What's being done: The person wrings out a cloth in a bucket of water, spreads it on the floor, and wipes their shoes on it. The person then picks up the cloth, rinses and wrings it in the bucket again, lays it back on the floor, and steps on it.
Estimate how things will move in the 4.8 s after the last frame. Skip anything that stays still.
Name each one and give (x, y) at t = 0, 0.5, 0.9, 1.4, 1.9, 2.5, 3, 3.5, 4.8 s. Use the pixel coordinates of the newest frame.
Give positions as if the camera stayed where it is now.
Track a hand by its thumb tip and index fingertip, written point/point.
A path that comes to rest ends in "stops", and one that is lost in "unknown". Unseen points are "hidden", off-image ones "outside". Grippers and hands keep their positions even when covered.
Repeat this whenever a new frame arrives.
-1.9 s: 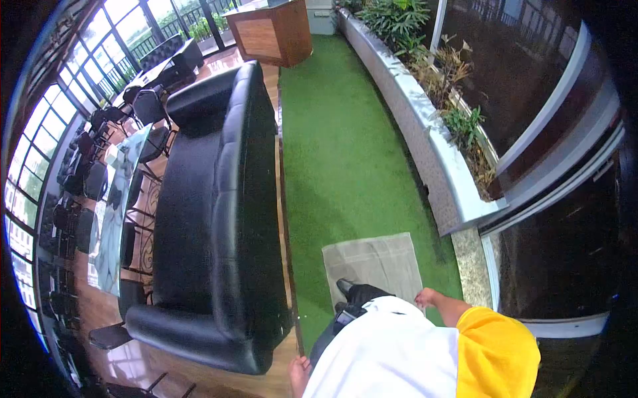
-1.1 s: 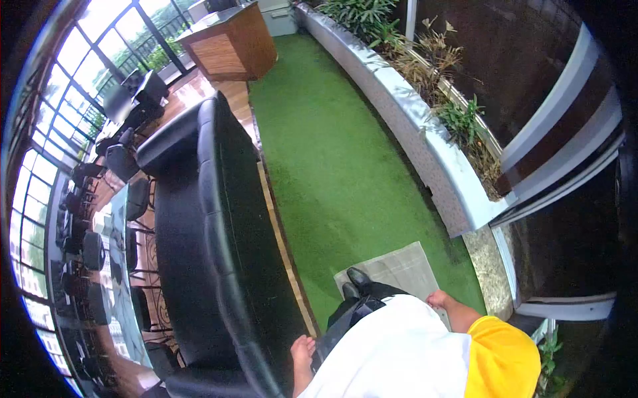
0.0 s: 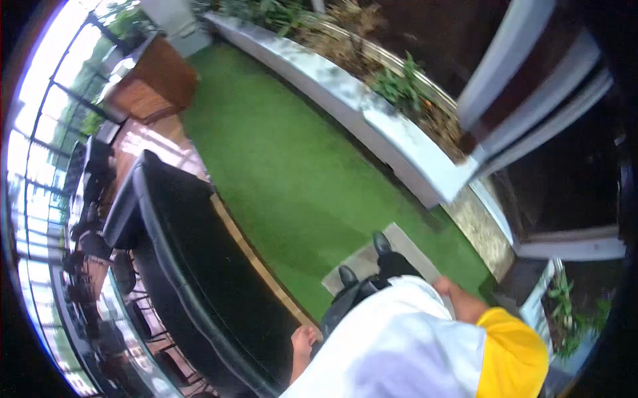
left hand: (306, 328)/(308, 326) (330, 306)/(332, 306) (349, 267)/(351, 267) (385, 245)/(384, 247) (404, 239)/(401, 246) (499, 278)/(495, 283) (506, 299)/(503, 303) (491, 303)/(488, 306) (504, 331)/(502, 334)
right hand: (433, 291)/(432, 292) (449, 295)/(449, 298) (460, 286)/(456, 285) (458, 312)/(453, 313) (455, 333)/(452, 332) (455, 352)/(451, 351) (452, 360)/(450, 359) (477, 370)/(474, 369) (492, 391)/(491, 389)

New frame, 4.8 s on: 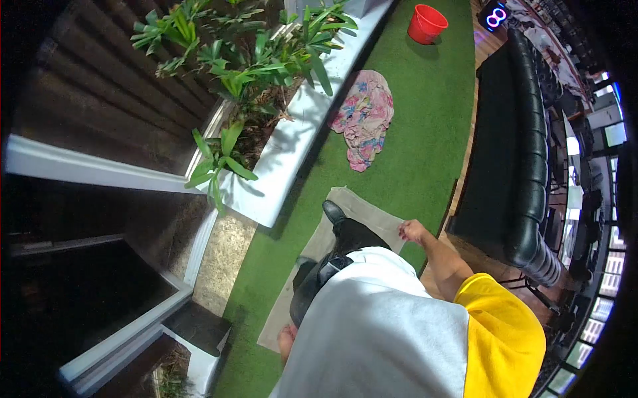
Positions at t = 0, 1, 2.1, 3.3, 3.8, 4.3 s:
left hand: (286, 327)/(291, 328) (302, 252)/(304, 249) (352, 220)/(353, 219) (374, 281)/(374, 282) (354, 274)/(355, 273) (321, 280)/(324, 278)
right hand: (401, 231)/(398, 231) (431, 236)/(428, 237) (452, 275)/(447, 276) (477, 267)/(474, 266) (464, 273)/(461, 274) (449, 259)/(446, 260)

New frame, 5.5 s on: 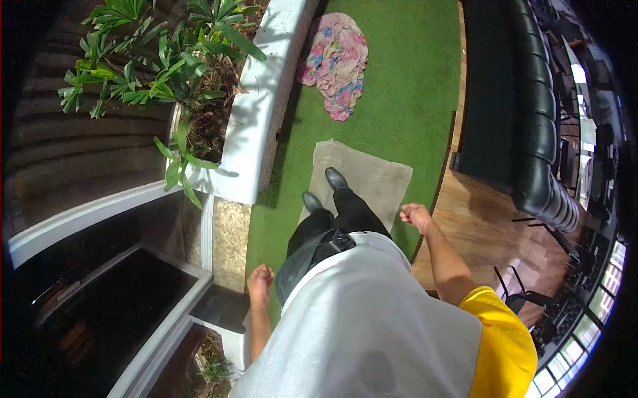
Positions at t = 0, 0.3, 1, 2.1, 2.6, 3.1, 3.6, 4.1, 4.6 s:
left hand: (264, 268)/(265, 265) (260, 283)/(261, 281) (272, 327)/(274, 324) (287, 363)/(288, 362) (300, 383)/(302, 379) (294, 389)/(296, 387) (288, 391)/(288, 388) (300, 387)/(301, 385) (297, 384)/(297, 380)
right hand: (406, 212)/(401, 209) (398, 242)/(395, 241) (387, 263)/(385, 264) (356, 307)/(357, 304) (332, 322)/(331, 318) (337, 347)/(336, 343) (351, 362)/(351, 360) (355, 359)/(354, 357) (370, 352)/(368, 352)

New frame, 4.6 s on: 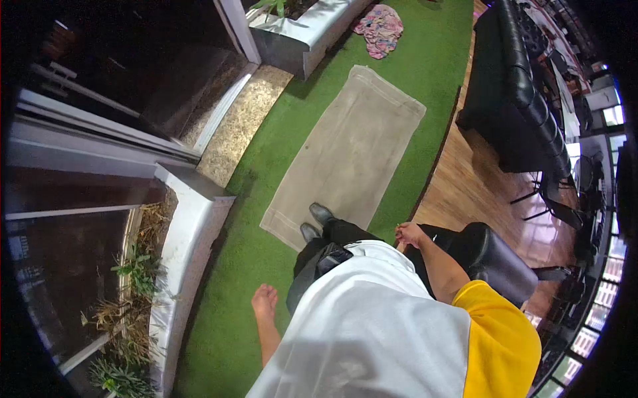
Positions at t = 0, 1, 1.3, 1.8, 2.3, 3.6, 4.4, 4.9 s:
left hand: (264, 289)/(264, 285) (307, 257)/(308, 254) (328, 239)/(330, 237) (341, 204)/(344, 202) (361, 175)/(363, 175) (410, 92)/(409, 95) (446, 101)/(446, 100) (465, 108)/(462, 111)
right hand: (397, 230)/(394, 233) (432, 174)/(431, 177) (439, 171)/(437, 173) (452, 140)/(449, 143) (461, 125)/(460, 128) (445, 15)/(443, 15) (468, 41)/(465, 43) (467, 49)/(467, 52)

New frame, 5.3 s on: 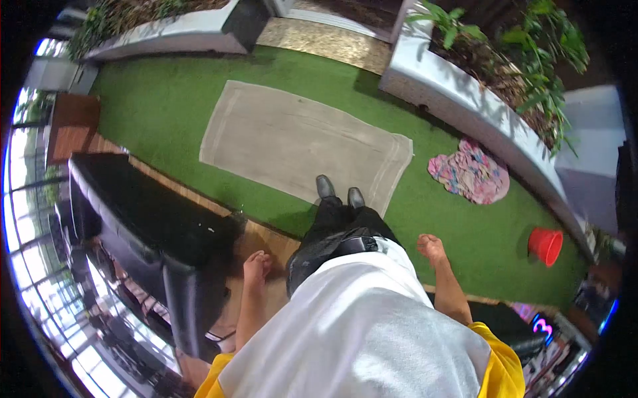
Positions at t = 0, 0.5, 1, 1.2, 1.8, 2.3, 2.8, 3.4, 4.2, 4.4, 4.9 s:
left hand: (262, 255)/(264, 252) (232, 256)/(235, 254) (215, 246)/(219, 244) (211, 248)/(215, 245) (162, 216)/(165, 213) (136, 196)/(139, 195) (131, 186)/(134, 185) (122, 174)/(125, 173) (123, 142)/(125, 142) (125, 136)/(127, 136) (129, 118)/(129, 118)
right hand: (422, 237)/(420, 236) (393, 204)/(394, 206) (342, 188)/(344, 189) (332, 175)/(334, 176) (266, 139)/(270, 140) (215, 130)/(218, 132) (214, 136)/(216, 139) (194, 135)/(195, 138) (186, 122)/(191, 126) (190, 115)/(196, 114) (193, 118)/(194, 121)

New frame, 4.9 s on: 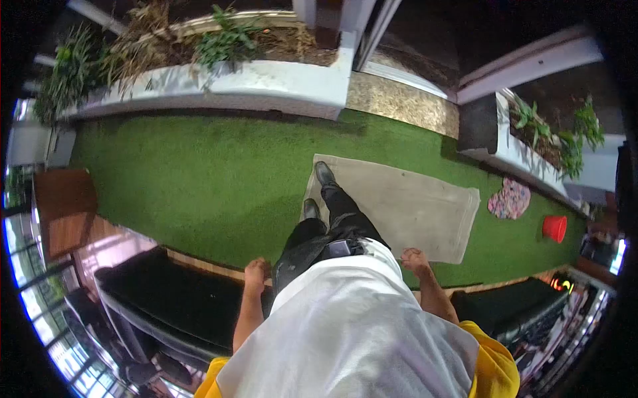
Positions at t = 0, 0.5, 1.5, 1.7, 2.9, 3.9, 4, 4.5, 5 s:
left hand: (263, 261)/(265, 262) (274, 218)/(276, 219) (359, 191)/(358, 190) (380, 193)/(378, 194) (476, 200)/(475, 202) (498, 224)/(493, 223) (505, 230)/(501, 229) (495, 257)/(492, 255) (499, 252)/(494, 251)
right hand: (412, 254)/(404, 253) (417, 234)/(414, 234) (447, 268)/(443, 268) (444, 280)/(440, 281) (499, 265)/(497, 264) (523, 270)/(522, 270) (528, 271)/(525, 269) (516, 282)/(513, 281) (506, 289)/(502, 288)

